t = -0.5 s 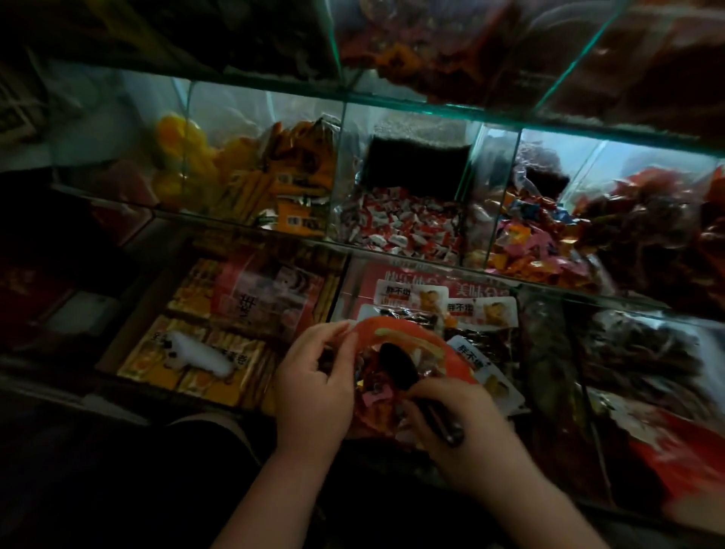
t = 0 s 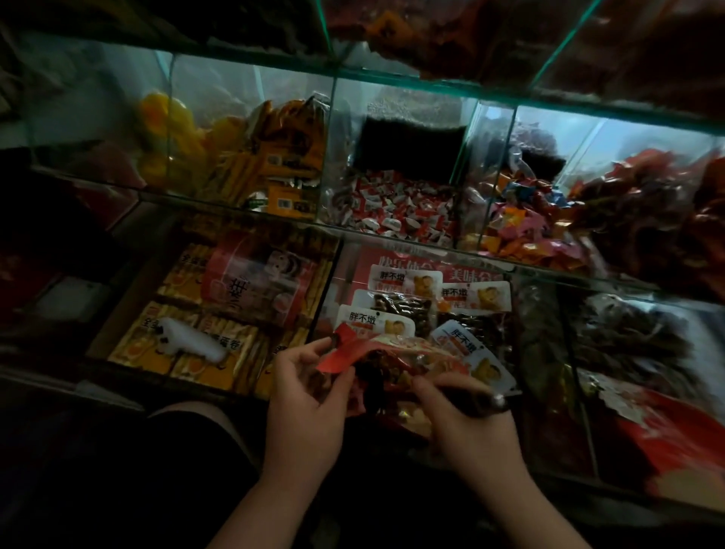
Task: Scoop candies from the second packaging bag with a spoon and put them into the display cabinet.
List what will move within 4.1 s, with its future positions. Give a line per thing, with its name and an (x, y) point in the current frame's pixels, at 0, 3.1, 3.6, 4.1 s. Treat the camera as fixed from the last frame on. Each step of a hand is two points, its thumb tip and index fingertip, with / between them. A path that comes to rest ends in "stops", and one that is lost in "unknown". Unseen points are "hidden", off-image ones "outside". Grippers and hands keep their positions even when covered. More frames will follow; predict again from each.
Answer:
black ladle spoon with metal shaft: (442, 397) hidden (463, 384) (401, 381)
orange-red candy bag: (385, 376) (462, 388) (382, 386) (383, 357)
left hand: (354, 367)/(328, 350) (446, 340)/(418, 250) (311, 350)/(316, 359) (329, 347)/(346, 299)

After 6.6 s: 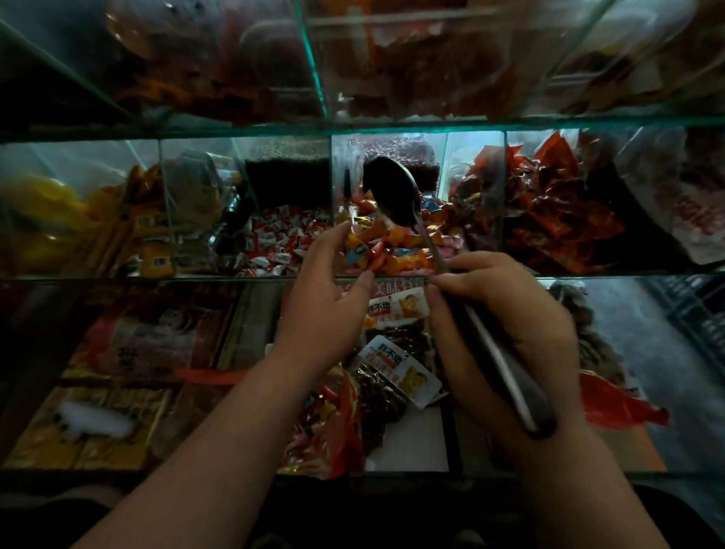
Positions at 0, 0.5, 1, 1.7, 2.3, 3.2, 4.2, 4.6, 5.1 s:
black ladle spoon with metal shaft: (451, 289) (392, 362) (335, 432) (306, 405) (380, 402) (446, 375) (480, 290) (468, 343) (350, 385)
orange-red candy bag: (317, 421) (317, 421) (256, 427) (240, 411) (237, 418) (279, 446) (279, 446) (279, 446) (252, 429)
left hand: (371, 267)/(353, 219) (303, 334)/(270, 272) (187, 395)/(163, 422) (235, 408)/(225, 349) (259, 407)/(266, 394) (305, 341)/(307, 327) (395, 242)/(370, 194) (298, 306)/(259, 235) (210, 417)/(223, 406)

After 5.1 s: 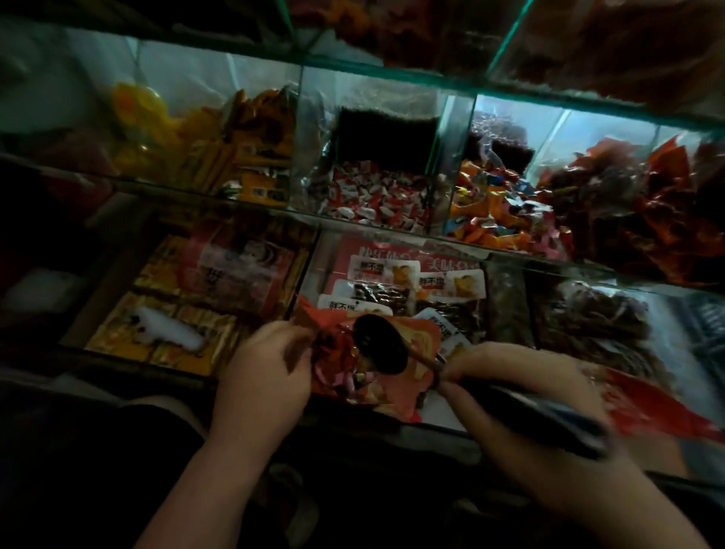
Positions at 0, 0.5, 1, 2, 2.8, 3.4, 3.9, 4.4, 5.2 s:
black ladle spoon with metal shaft: (489, 342) (398, 351) (390, 338) (524, 381) outside (694, 271) (601, 347) (363, 348) (451, 372)
orange-red candy bag: (362, 364) (355, 338) (352, 344) (364, 345) (387, 370) (387, 370) (387, 370) (352, 342) (364, 351)
left hand: (307, 347)/(322, 339) (330, 329)/(318, 270) (325, 341)/(315, 272) (398, 337)/(367, 309) (550, 203)/(531, 172) (552, 204)/(526, 139) (349, 296)/(344, 274) (320, 340)/(307, 285) (322, 339)/(307, 282)

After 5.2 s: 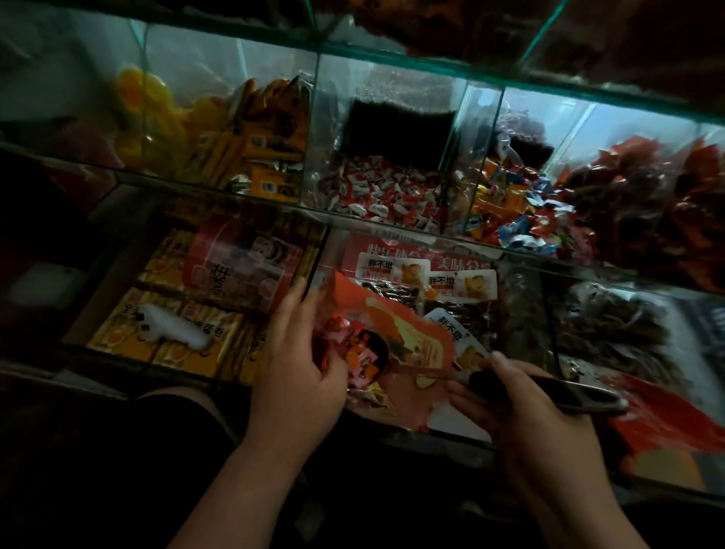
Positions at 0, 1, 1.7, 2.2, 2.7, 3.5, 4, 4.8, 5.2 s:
black ladle spoon with metal shaft: (470, 379) (714, 363) (694, 238) (579, 323) (479, 397) (385, 353) (425, 363) (630, 385) outside
orange-red candy bag: (379, 357) (457, 382) (457, 382) (457, 382) (387, 354) (365, 350) (370, 355) (414, 373) (414, 373)
left hand: (334, 342)/(320, 282) (486, 287)/(466, 263) (575, 174)/(550, 144) (560, 215)/(536, 134) (328, 346)/(332, 312) (331, 349)/(325, 277) (335, 352)/(323, 278) (442, 317)/(420, 290) (587, 198)/(562, 159)
right hand: (486, 354)/(475, 366) outside (667, 256)/(665, 239) unknown

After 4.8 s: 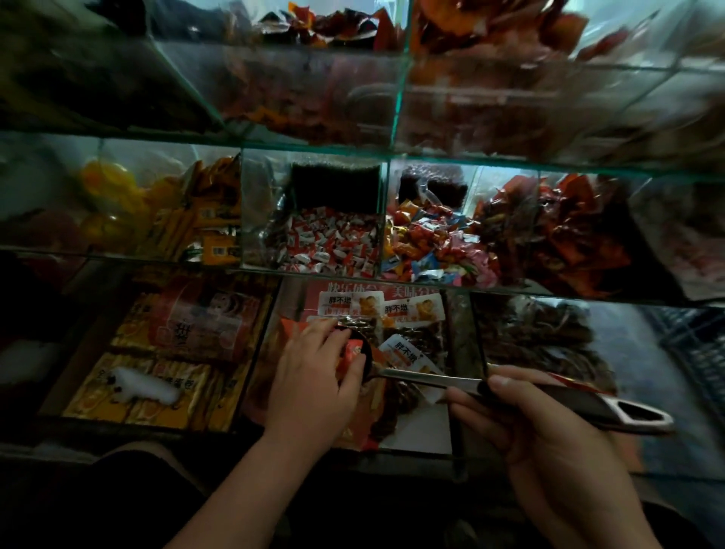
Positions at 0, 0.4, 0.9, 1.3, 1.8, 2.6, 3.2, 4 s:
black ladle spoon with metal shaft: (476, 387) (589, 315) (547, 295) (540, 326) (361, 387) (309, 411) (336, 380) (435, 387)
orange-red candy bag: (346, 396) (346, 396) (346, 396) (346, 396) (319, 390) (314, 384) (313, 393) (346, 398)
left hand: (360, 349)/(347, 327) (451, 243)/(436, 212) (457, 263)/(441, 231) (416, 270)/(383, 213) (276, 400)/(277, 377) (277, 412)/(248, 347) (292, 410)/(251, 343) (336, 391)/(322, 355)
right hand: (483, 380)/(488, 382) (607, 311)/(617, 306) (529, 318)/(521, 299) (567, 349)/(549, 338) (357, 392)/(348, 393) (301, 422)/(289, 407) (326, 368)/(325, 370) (437, 388)/(441, 381)

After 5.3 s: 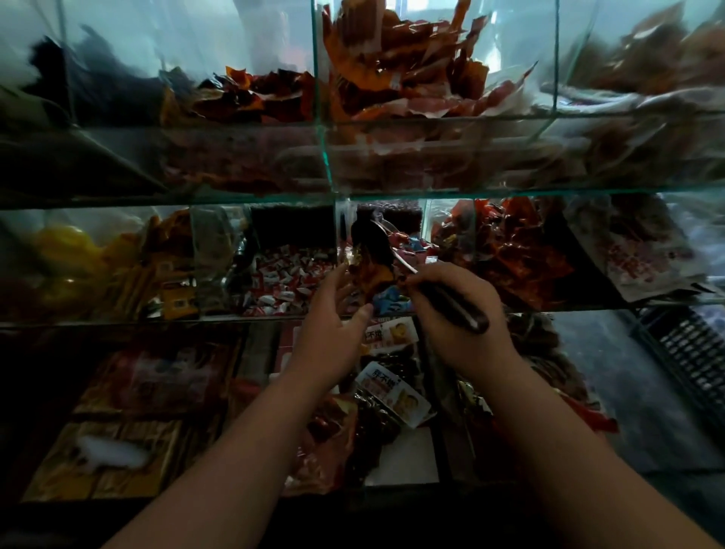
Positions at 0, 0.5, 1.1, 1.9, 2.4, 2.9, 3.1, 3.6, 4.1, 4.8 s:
black ladle spoon with metal shaft: (417, 281) (467, 361) (334, 435) (282, 457) (292, 436) (302, 436) (302, 435) (301, 426) (373, 407) (477, 379)
orange-red candy bag: (319, 439) (319, 439) (298, 436) (281, 420) (275, 434) (270, 435) (271, 425) (270, 433) (281, 435) (294, 437)
left hand: (370, 303)/(349, 260) (362, 311)/(324, 261) (251, 428)/(242, 396) (240, 429)/(230, 370) (242, 447)/(230, 377) (244, 450)/(229, 379) (243, 436)/(226, 366) (247, 443)/(226, 375) (248, 420)/(237, 367) (356, 349)/(345, 316)
right hand: (416, 287)/(412, 277) (478, 375)/(476, 367) (333, 445)/(325, 448) (280, 489)/(264, 471) (282, 457)/(277, 451) (296, 447)/(286, 448) (296, 448)/(285, 447) (299, 417)/(292, 411) (392, 396)/(388, 396) (483, 388)/(485, 368)

